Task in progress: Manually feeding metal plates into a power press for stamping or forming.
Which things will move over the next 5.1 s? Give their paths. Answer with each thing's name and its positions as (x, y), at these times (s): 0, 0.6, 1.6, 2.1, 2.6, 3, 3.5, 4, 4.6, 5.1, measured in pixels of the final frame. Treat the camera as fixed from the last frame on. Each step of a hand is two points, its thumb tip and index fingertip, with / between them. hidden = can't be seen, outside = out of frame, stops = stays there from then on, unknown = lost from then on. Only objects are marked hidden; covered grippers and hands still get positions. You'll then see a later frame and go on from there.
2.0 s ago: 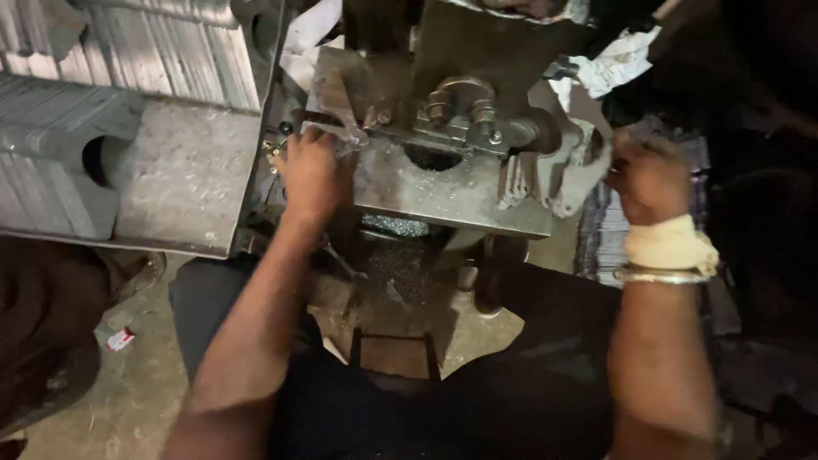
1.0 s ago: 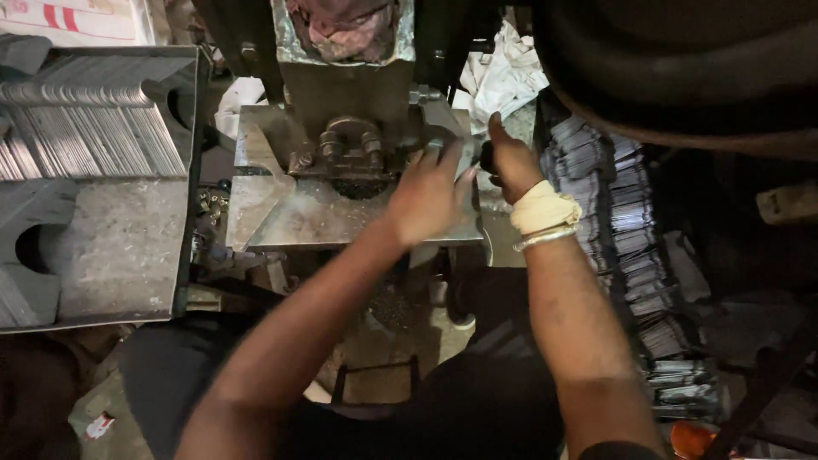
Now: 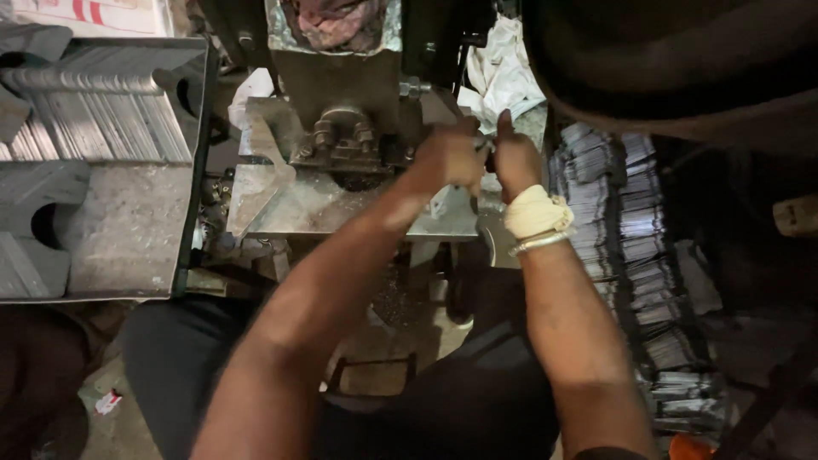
stack of punched metal plates: (454, 160) (450, 168) (449, 171) (453, 169) (449, 170) (450, 172) (456, 168) (457, 165) (470, 178) (482, 185)
left hand: (472, 192)/(467, 155) (447, 162)/(446, 132) (442, 149)/(444, 138) (440, 152)/(444, 135) (442, 156)/(441, 145) (446, 158)/(449, 147) (438, 151)/(429, 126) (424, 180)/(412, 152) (377, 340)/(384, 313) (361, 318)/(377, 305)
right hand: (505, 111)/(487, 151) (458, 172)/(464, 133) (446, 174)/(444, 144) (442, 171)/(444, 144) (437, 171)/(446, 143) (439, 170)/(448, 145) (430, 161)/(460, 134) (430, 162)/(476, 156) (429, 164)/(473, 171) (440, 174)/(483, 165)

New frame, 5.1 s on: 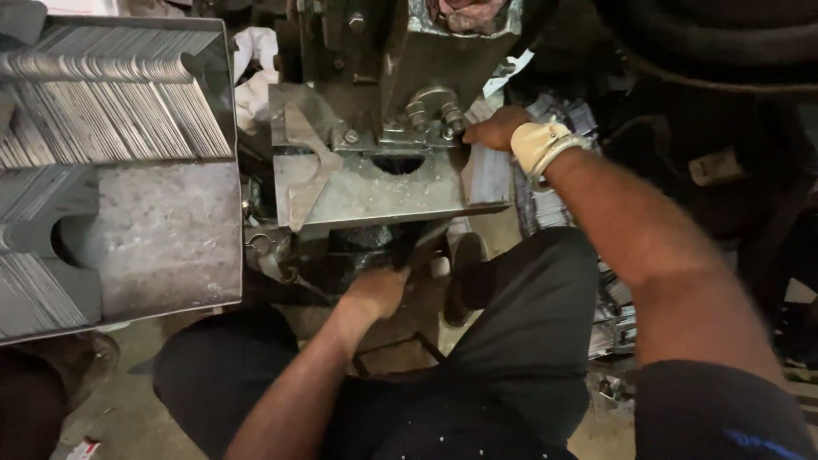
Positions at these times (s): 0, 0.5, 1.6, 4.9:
stack of punched metal plates: (487, 153) (498, 154) outside outside
left hand: (400, 281)/(409, 269) (388, 298)/(388, 263) (393, 310)/(392, 293) (428, 288)/(421, 275)
right hand: (466, 140)/(498, 132) (491, 134)/(495, 143) outside outside

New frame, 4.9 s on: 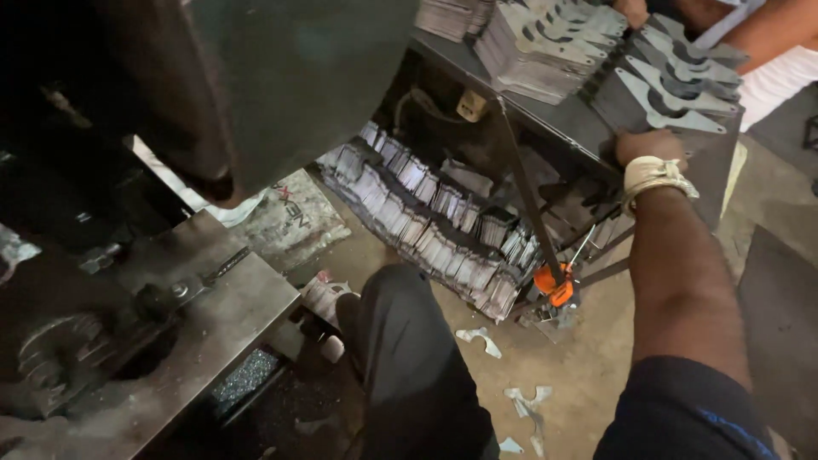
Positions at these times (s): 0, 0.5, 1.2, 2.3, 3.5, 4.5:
left hand: (290, 437)/(282, 422) (289, 405)/(281, 394) (290, 398)/(285, 391) outside outside outside
right hand: (620, 135)/(653, 145) (608, 128)/(639, 140) (466, 288)/(477, 275) (493, 313)/(512, 312) outside outside

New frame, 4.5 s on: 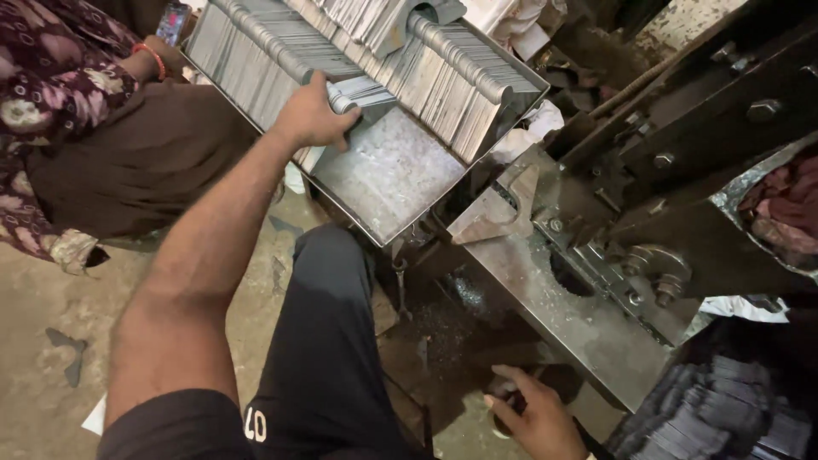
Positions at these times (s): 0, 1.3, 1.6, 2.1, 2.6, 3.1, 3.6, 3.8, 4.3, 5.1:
bunch of blank metal plates: (348, 109) (416, 149) (524, 182) (536, 201) (540, 209) stops
notched flat metal plate: hidden hidden hidden hidden (543, 197) (581, 309) (585, 300) (590, 299) (587, 294) (569, 307)
left hand: (356, 115)/(326, 86) (422, 174)/(403, 116) (517, 200)/(515, 147) (528, 223)/(556, 179) (519, 233)/(515, 208) (541, 331)/(566, 319) (539, 333)/(567, 317) (544, 334)/(572, 317) (550, 339)/(569, 320) (527, 233)/(540, 207)
right hand: (487, 399)/(495, 365) (489, 397)/(498, 359) (502, 413)/(514, 377) (529, 434)/(543, 392) (517, 424)/(529, 389) (502, 420)/(515, 385) (559, 380)/(572, 354) (602, 336)/(609, 313) (570, 344)/(577, 308) (588, 296)/(573, 297)

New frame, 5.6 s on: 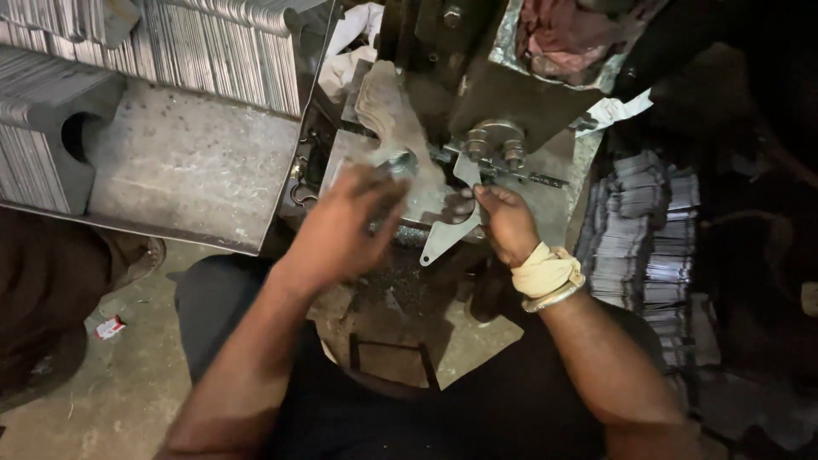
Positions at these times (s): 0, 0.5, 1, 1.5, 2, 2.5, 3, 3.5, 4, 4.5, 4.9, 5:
notched flat metal plate: (468, 211) (529, 225) (549, 187) (549, 176) (549, 176) (549, 176) (549, 176) hidden hidden hidden hidden hidden
notched flat metal plate: (422, 166) (471, 204) (473, 202) (464, 203) (472, 221) (468, 203) (479, 226) (548, 189) (551, 171) stops
notched flat metal plate: hidden hidden hidden hidden hidden (406, 134) (454, 207) (472, 203) (473, 208) (460, 227) (464, 204) (463, 202)
left hand: (398, 213)/(406, 180) (451, 250)/(462, 220) (451, 254)/(464, 219) (453, 255)/(460, 228) (381, 178)/(378, 142) (386, 175)/(390, 149) (441, 251)/(452, 225) (455, 250)/(465, 219) (457, 248)/(466, 218) (413, 212)/(408, 166) (364, 171)/(367, 137) (362, 165)/(368, 134)
right hand: (479, 188)/(469, 196) (538, 217)/(534, 217) (561, 166)/(575, 163) (469, 243)/(460, 211) (481, 200)/(471, 210) (476, 181)/(465, 191) (495, 212)/(492, 215) (558, 169)/(568, 165) (498, 233)/(489, 203) (477, 230)/(469, 231) (473, 182)/(463, 192) (472, 181)/(464, 191)

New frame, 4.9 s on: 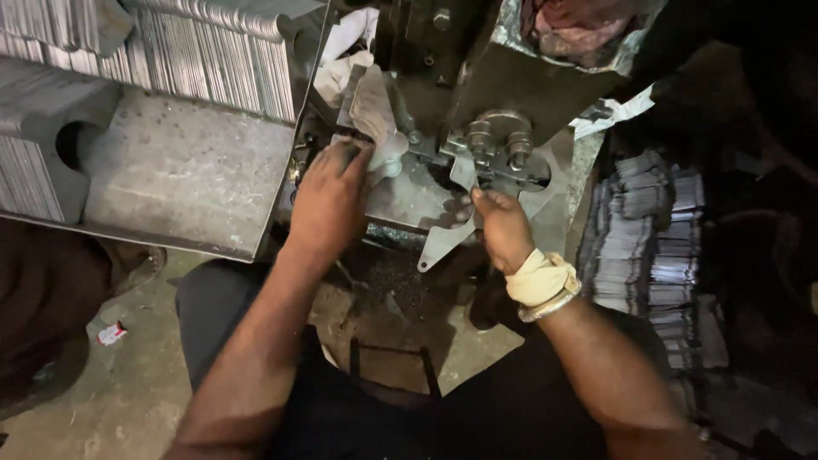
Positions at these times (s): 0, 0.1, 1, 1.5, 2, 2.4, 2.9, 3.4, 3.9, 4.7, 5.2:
notched flat metal plate: (465, 213) (464, 211) (554, 208) (556, 190) (552, 181) (552, 181) (552, 181) (552, 181) hidden hidden hidden
notched flat metal plate: hidden (385, 133) (486, 213) (497, 214) (475, 223) (467, 225) (460, 211) (500, 243) (555, 187) (531, 223) (531, 223)
notched flat metal plate: hidden hidden hidden hidden hidden hidden (397, 149) (468, 218) (478, 207) (485, 232) (499, 219)
left hand: (364, 180)/(367, 146) (362, 175)/(368, 143) (453, 261)/(468, 227) (457, 261)/(473, 226) (455, 268)/(467, 235) (377, 180)/(370, 145) (385, 193)/(387, 166) (446, 259)/(457, 231) (455, 254)/(464, 222) (484, 292)/(485, 248) (384, 196)/(386, 163)
right hand: (474, 191)/(465, 201) (474, 190)/(466, 200) (569, 202)/(565, 201) (573, 183)/(581, 179) (470, 254)/(467, 230) (482, 204)/(473, 216) (472, 192)/(462, 199) (509, 226)/(506, 231) (562, 170)/(573, 165) (492, 261)/(480, 237) (508, 209)/(506, 222)

